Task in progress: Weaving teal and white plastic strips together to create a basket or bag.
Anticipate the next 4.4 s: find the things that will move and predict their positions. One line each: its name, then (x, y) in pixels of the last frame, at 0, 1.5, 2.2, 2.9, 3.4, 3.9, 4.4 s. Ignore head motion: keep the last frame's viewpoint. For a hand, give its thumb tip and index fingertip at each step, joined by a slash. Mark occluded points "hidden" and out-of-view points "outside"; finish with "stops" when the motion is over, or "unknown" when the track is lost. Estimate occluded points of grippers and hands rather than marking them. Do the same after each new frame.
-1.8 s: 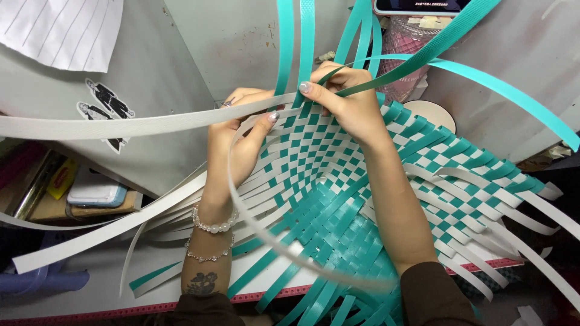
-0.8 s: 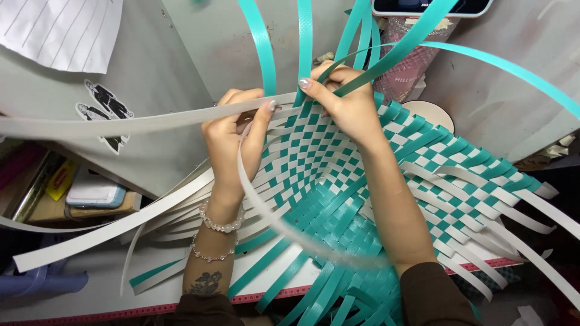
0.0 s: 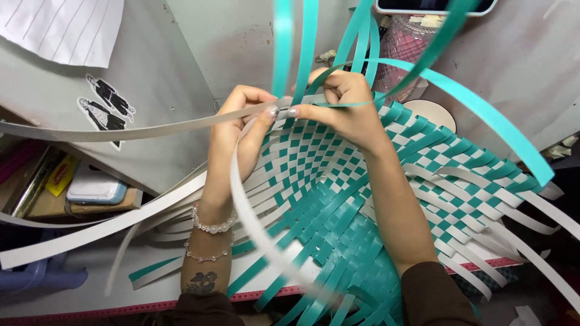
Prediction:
left hand: (273, 107)/(275, 98) (249, 113)/(238, 116) (232, 160)/(224, 134) (240, 143)/(215, 114) (250, 135)/(230, 108) (274, 127)/(275, 123) (280, 120)/(269, 113)
right hand: (291, 110)/(300, 91) (291, 92)/(317, 91) (293, 93)/(327, 93) (294, 97)/(329, 97) (294, 114)/(334, 108) (302, 110)/(321, 116) (297, 104)/(310, 107)

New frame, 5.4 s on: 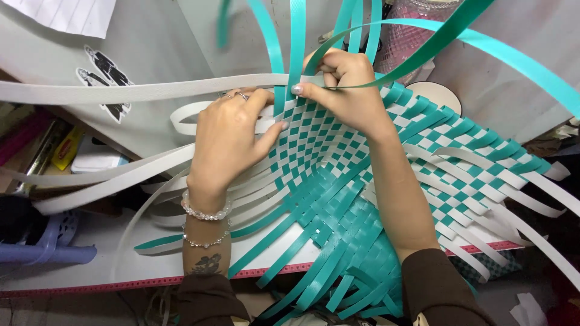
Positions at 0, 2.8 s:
teal and white woven basket: (349, 177) (311, 211)
left hand: (283, 123)/(268, 107) (367, 111)/(359, 113)
right hand: (292, 84)/(328, 89) (400, 251)/(387, 225)

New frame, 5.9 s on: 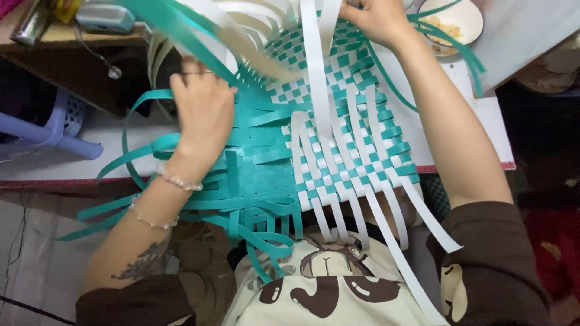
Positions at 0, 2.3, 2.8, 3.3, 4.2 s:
teal and white woven basket: (295, 136) (316, 139) (324, 127) (313, 130) (311, 124)
left hand: (238, 89)/(216, 90) (256, 53)/(249, 69) (243, 37)/(239, 50) (232, 25)/(234, 39) (200, 76)/(199, 92)

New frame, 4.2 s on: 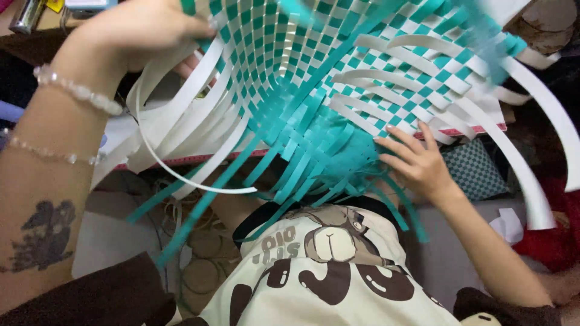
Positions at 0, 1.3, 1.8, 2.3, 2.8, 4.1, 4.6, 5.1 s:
teal and white woven basket: (322, 100) (399, 129) (397, 107) (389, 92) (375, 82) (342, 57) (351, 59) (350, 58)
left hand: (215, 29)/(211, 46) (293, 139)/(302, 144) (281, 130)/(299, 127) (289, 143)/(298, 145) (287, 134)/(300, 139) (300, 142)/(296, 131) (308, 142)/(301, 135) (304, 150)/(299, 144)
right hand: (386, 162)/(384, 158) (475, 171)/(464, 158) (306, 91)/(306, 30) (304, 104)/(287, 61) (320, 138)/(323, 102) (300, 109)/(305, 56) (321, 132)/(326, 102) (379, 95)/(395, 79)

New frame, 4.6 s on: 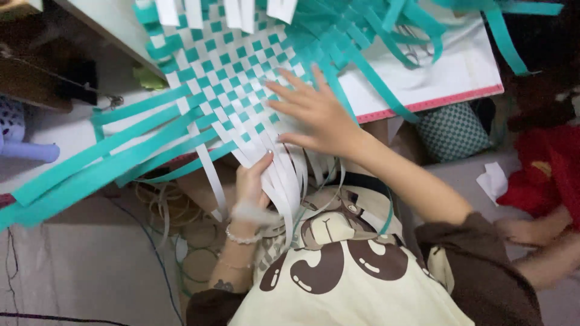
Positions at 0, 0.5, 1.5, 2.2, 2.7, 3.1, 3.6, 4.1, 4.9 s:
teal and white woven basket: (290, 50) (291, 48) (262, 63) (289, 54) (283, 73) (280, 72) (275, 67) (256, 54) (260, 18)
black tweezers: hidden hidden outside hidden hidden hidden (254, 96) (240, 67) (244, 71)
left hand: (275, 150)/(269, 144) (276, 159)/(272, 153) (267, 150)/(274, 149) (267, 155)/(265, 147) (264, 162)/(267, 150) (264, 161)/(268, 152) (264, 164)/(269, 153) (261, 163)/(266, 154) (263, 163)/(273, 155)
right hand: (279, 138)/(273, 106) (333, 77)/(345, 53) (350, 32)/(332, 27) (375, 34)/(370, 39) (407, 121)/(413, 121) unknown

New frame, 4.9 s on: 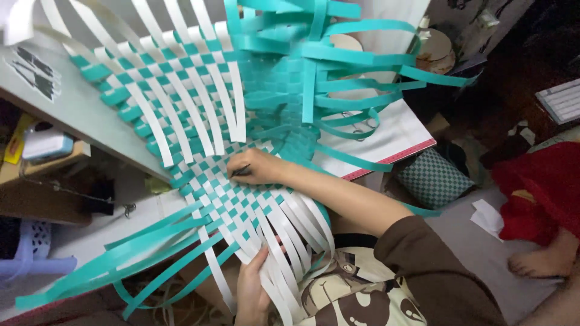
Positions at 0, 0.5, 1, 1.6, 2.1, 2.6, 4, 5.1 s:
teal and white woven basket: (249, 131) (253, 127) (249, 140) (246, 146) (247, 147) (252, 154) (251, 158) (252, 159)
black tweezers: (241, 170) (240, 163) (239, 166) (252, 163) (253, 164) (252, 176) (248, 184) (256, 173)
right hand: (231, 180)/(230, 180) (229, 175)/(229, 175) (226, 178)/(226, 176) (239, 172)/(238, 171) (239, 169)/(236, 170) (238, 187)/(237, 185) (233, 196)/(234, 194) (241, 184)/(241, 183)

